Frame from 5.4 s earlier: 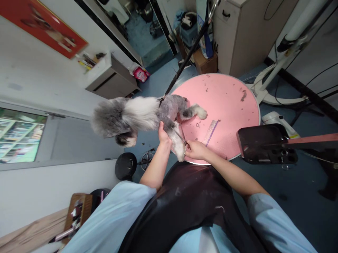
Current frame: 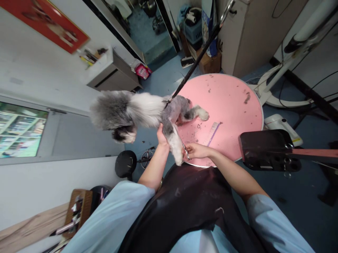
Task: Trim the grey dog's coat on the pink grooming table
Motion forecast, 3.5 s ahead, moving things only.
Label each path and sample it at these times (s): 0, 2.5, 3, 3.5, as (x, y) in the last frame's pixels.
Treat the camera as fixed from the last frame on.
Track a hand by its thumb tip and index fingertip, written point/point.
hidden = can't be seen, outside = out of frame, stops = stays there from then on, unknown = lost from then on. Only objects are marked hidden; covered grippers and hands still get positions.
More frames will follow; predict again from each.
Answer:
grey and white dog: (147, 112) hidden (162, 110) hidden
metal grooming scissors: (184, 146) (169, 167) stops
purple grooming comb: (213, 134) (191, 148) (192, 155) (191, 154)
right hand: (185, 159)/(182, 156) (197, 149)/(195, 148) (192, 153)/(193, 154) (191, 151)/(191, 150)

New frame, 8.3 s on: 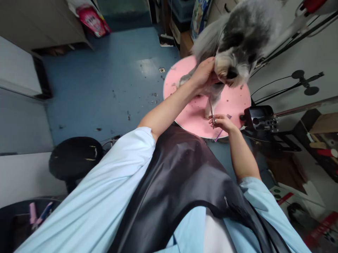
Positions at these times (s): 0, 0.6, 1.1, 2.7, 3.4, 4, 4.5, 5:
grey and white dog: (224, 53) (225, 48) (214, 53) (217, 50) stops
metal grooming scissors: (212, 114) (213, 108) (221, 98) (208, 112) (205, 119) (203, 124) (207, 130) (211, 129)
left hand: (221, 59)/(225, 61) (224, 58)/(221, 62) (233, 53)/(223, 59) (228, 60)/(220, 62) (226, 63)/(219, 64) (224, 64)/(218, 64) (224, 66)/(217, 66) (223, 64)/(226, 56)
right hand: (211, 123)/(209, 119) (217, 112)/(214, 112) (221, 94)/(216, 96) (207, 113)/(206, 112) (203, 122)/(203, 120) (201, 127)/(202, 124) (205, 137)/(206, 134) (210, 136)/(210, 134)

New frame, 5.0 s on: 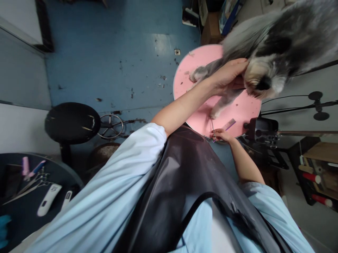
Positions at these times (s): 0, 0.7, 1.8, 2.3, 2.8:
metal grooming scissors: (213, 130) (211, 130) (204, 127) (205, 124) (210, 122)
left hand: (251, 68)/(258, 59) (250, 68)/(248, 69) unknown
right hand: (210, 136)/(211, 134) (206, 135)/(208, 133) (199, 129)/(202, 128) (199, 125)/(202, 124) (208, 127)/(206, 126)

